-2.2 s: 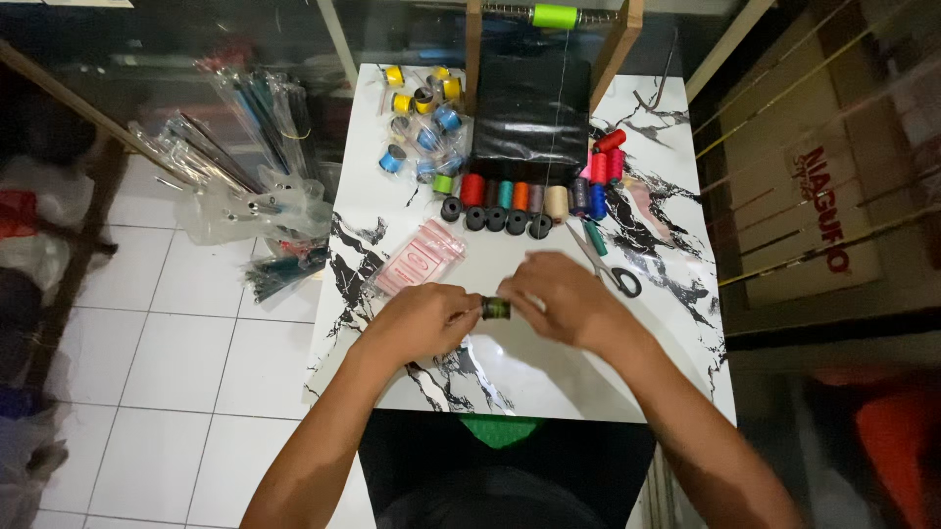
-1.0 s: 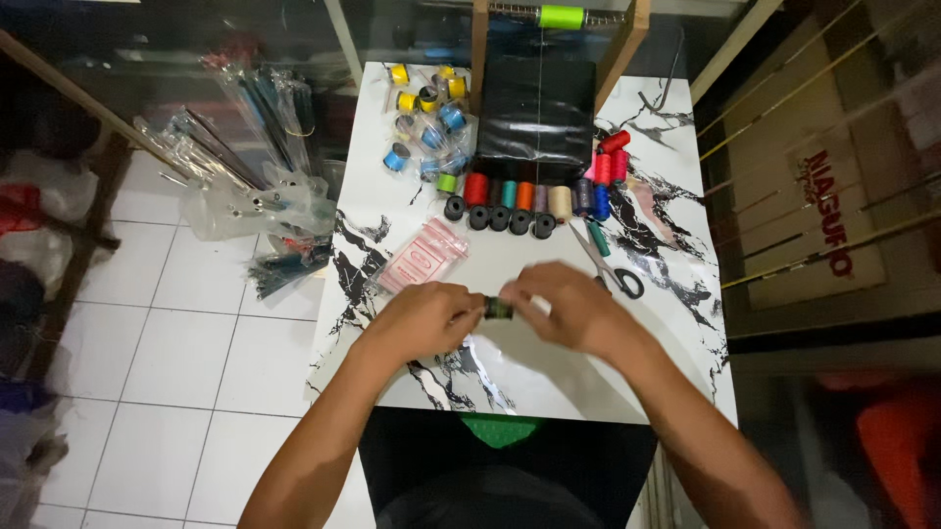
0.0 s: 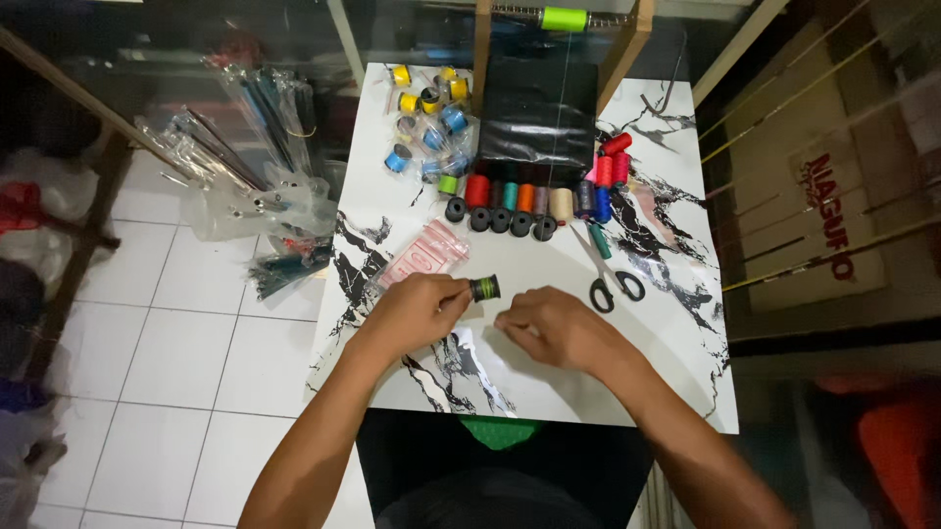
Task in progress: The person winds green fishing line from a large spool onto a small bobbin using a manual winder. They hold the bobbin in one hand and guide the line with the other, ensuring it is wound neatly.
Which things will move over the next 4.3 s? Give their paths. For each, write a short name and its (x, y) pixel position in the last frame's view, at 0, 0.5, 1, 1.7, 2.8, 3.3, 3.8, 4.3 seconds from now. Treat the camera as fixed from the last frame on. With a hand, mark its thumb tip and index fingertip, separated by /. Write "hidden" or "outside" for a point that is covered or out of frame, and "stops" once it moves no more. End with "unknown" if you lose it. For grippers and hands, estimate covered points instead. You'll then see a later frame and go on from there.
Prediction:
small black bobbin with green line: (485, 288) (497, 314) (503, 316) (506, 317) (504, 317) (489, 315) (493, 321) (508, 339)
left hand: (463, 297)/(474, 291) (478, 317)/(493, 317) (484, 321)/(496, 318) (481, 320)/(496, 321) (482, 321)/(485, 331) (470, 322)/(475, 323) (473, 329)/(484, 328) (481, 343)/(496, 350)
right hand: (506, 326)/(511, 337) (515, 321)/(515, 325) (518, 297)/(508, 298) (515, 294)/(509, 294) (518, 299)/(515, 304) (507, 334)/(508, 332) (507, 350)/(509, 354) (513, 312)/(507, 322)

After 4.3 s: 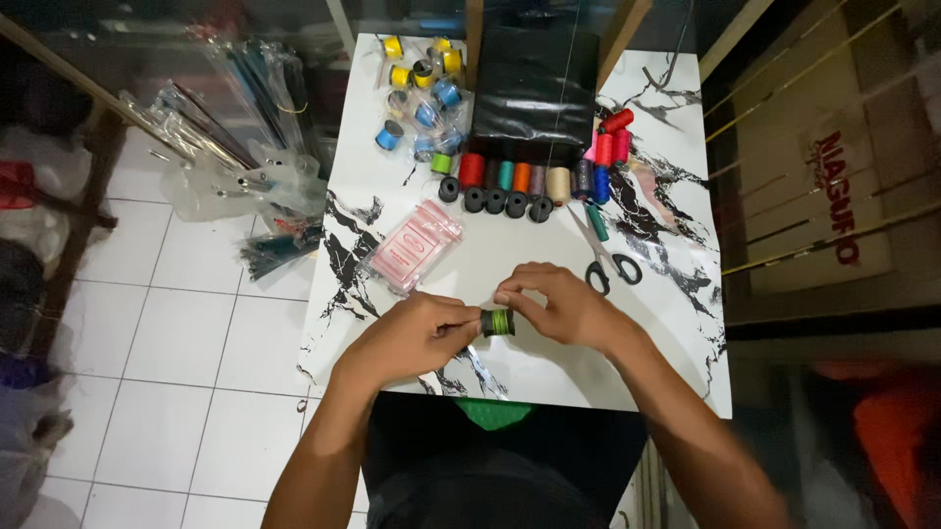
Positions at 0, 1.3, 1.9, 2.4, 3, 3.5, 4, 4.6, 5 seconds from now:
small black bobbin with green line: (497, 322) (504, 325) (498, 318) (495, 318) (494, 303) (484, 295) (479, 283) (477, 273) (484, 285)
left hand: (470, 326)/(485, 333) (478, 331)/(492, 325) (476, 323)/(485, 323) (471, 323)/(477, 327) (474, 307)/(482, 304) (466, 300)/(468, 303) (460, 291)/(468, 292) (457, 283)/(464, 274) (464, 293)/(471, 289)
right hand: (503, 295)/(497, 305) (514, 299)/(501, 297) (514, 287)/(502, 291) (515, 273)/(507, 281) (513, 276)/(507, 284) (506, 300)/(507, 312) (496, 328)/(497, 327) (493, 323)/(495, 325) (504, 298)/(504, 296)

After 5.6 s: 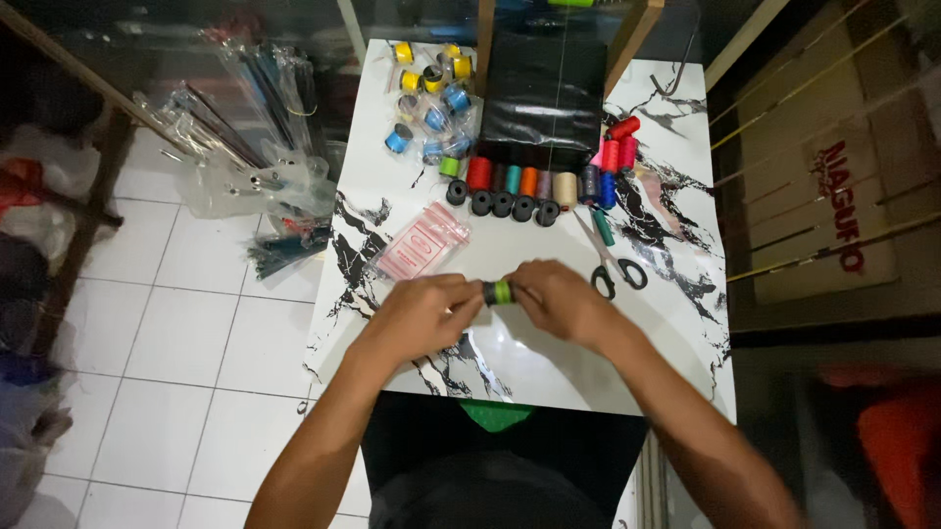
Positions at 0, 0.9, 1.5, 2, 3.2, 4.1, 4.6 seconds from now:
small black bobbin with green line: (497, 292) (495, 310) (496, 305) (481, 280) (481, 274) stops
left hand: (479, 300)/(487, 302) (472, 317)/(477, 318) (474, 309)/(480, 311) (461, 289)/(470, 284) (463, 286)/(471, 282) (466, 286)/(473, 284) (467, 284)/(482, 277)
right hand: (516, 294)/(509, 296) (520, 301)/(505, 299) (516, 303)/(508, 301) (501, 325)/(496, 322) (500, 315)/(492, 312) (499, 321)/(497, 327) (506, 307)/(485, 309)

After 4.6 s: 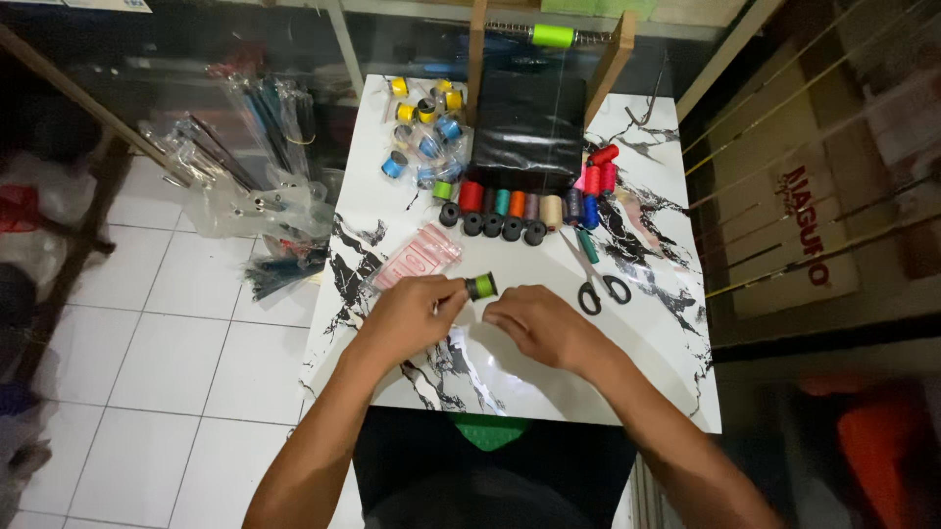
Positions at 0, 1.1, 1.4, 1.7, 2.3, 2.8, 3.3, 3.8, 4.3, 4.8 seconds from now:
small black bobbin with green line: (481, 287) (498, 310) (476, 288) (495, 316) (479, 307) (477, 295) (494, 320) (482, 310) (487, 304) (482, 298)
left hand: (460, 297)/(474, 290) (474, 316)/(488, 312) (456, 297)/(469, 295) (474, 321)/(486, 319) (461, 316)/(472, 313) (456, 303)/(467, 296) (471, 327)/(487, 319) (465, 315)/(473, 314) (462, 313)/(475, 309) (466, 310)/(481, 299)
right hand: (498, 319)/(477, 321) (495, 283)/(488, 281) (484, 336)/(479, 338) (498, 285)/(488, 286) (489, 321)/(491, 327) (489, 338)/(478, 343) (496, 292)/(486, 291) (489, 305)/(478, 306) (507, 312)/(493, 310) (502, 306)/(501, 312)

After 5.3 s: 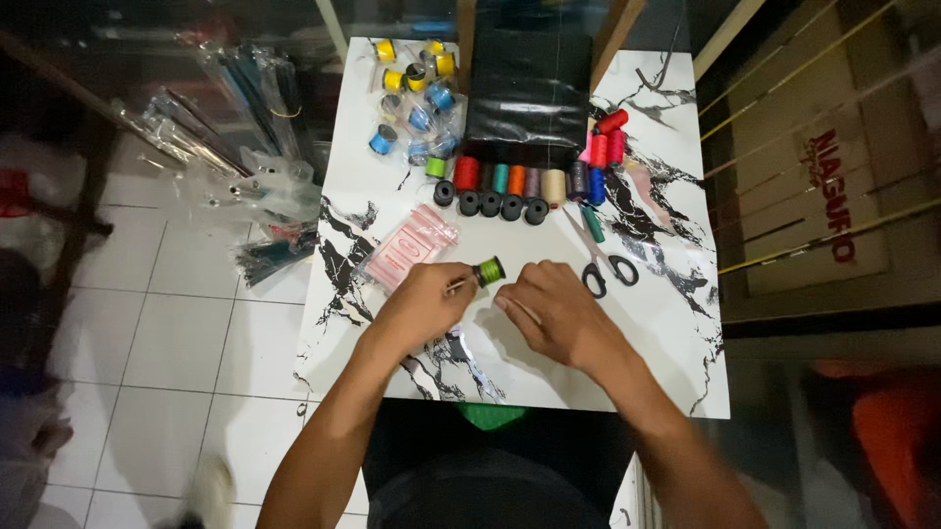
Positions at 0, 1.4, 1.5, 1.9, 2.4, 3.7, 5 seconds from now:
small black bobbin with green line: (488, 272) (565, 324) (575, 337) (540, 276) (562, 314) (491, 306) (488, 316)
left hand: (470, 281)/(477, 282) (547, 324)/(548, 332) (550, 336)/(556, 340) (525, 283)/(530, 283) (543, 314)/(554, 318) (465, 310)/(446, 332) (471, 319)/(447, 339)
right hand: (503, 299)/(503, 304) (590, 316)/(588, 313) (585, 312)/(580, 307) (559, 330)/(555, 326) (573, 304)/(570, 303) (504, 285)/(492, 285) (497, 302)/(498, 307)

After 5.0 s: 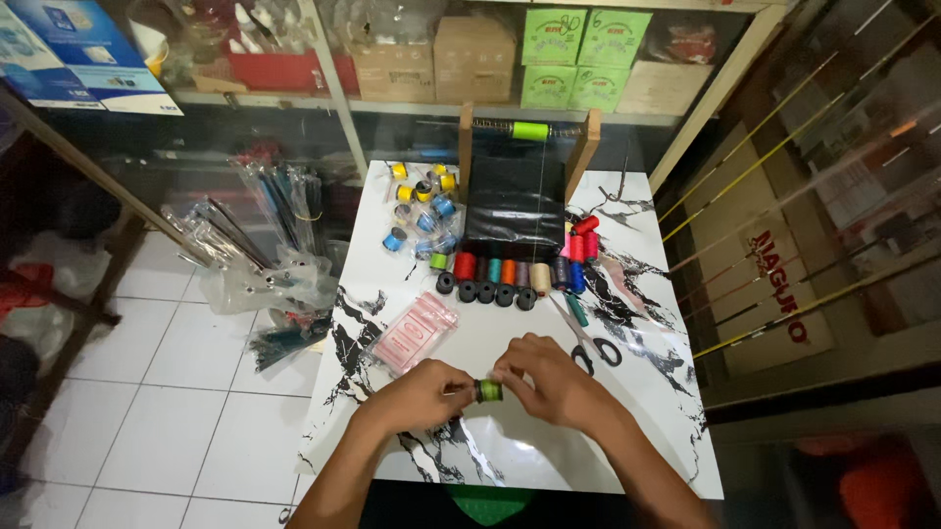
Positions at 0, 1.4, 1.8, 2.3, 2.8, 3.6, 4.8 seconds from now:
small black bobbin with green line: (488, 391) (491, 374) (478, 369) (484, 383) (480, 392) (485, 369) (494, 384)
left hand: (473, 394)/(451, 413) (471, 379)/(483, 377) (459, 380)/(462, 389) (457, 392)/(472, 391) (461, 401)/(458, 415) (463, 377)/(475, 380) (469, 390)/(467, 407)
right hand: (497, 377)/(498, 383) (509, 362)/(503, 364) (497, 409)/(493, 408) (502, 380)/(503, 388) (494, 370)/(487, 371) (505, 366)/(504, 374) (504, 342)/(491, 338)

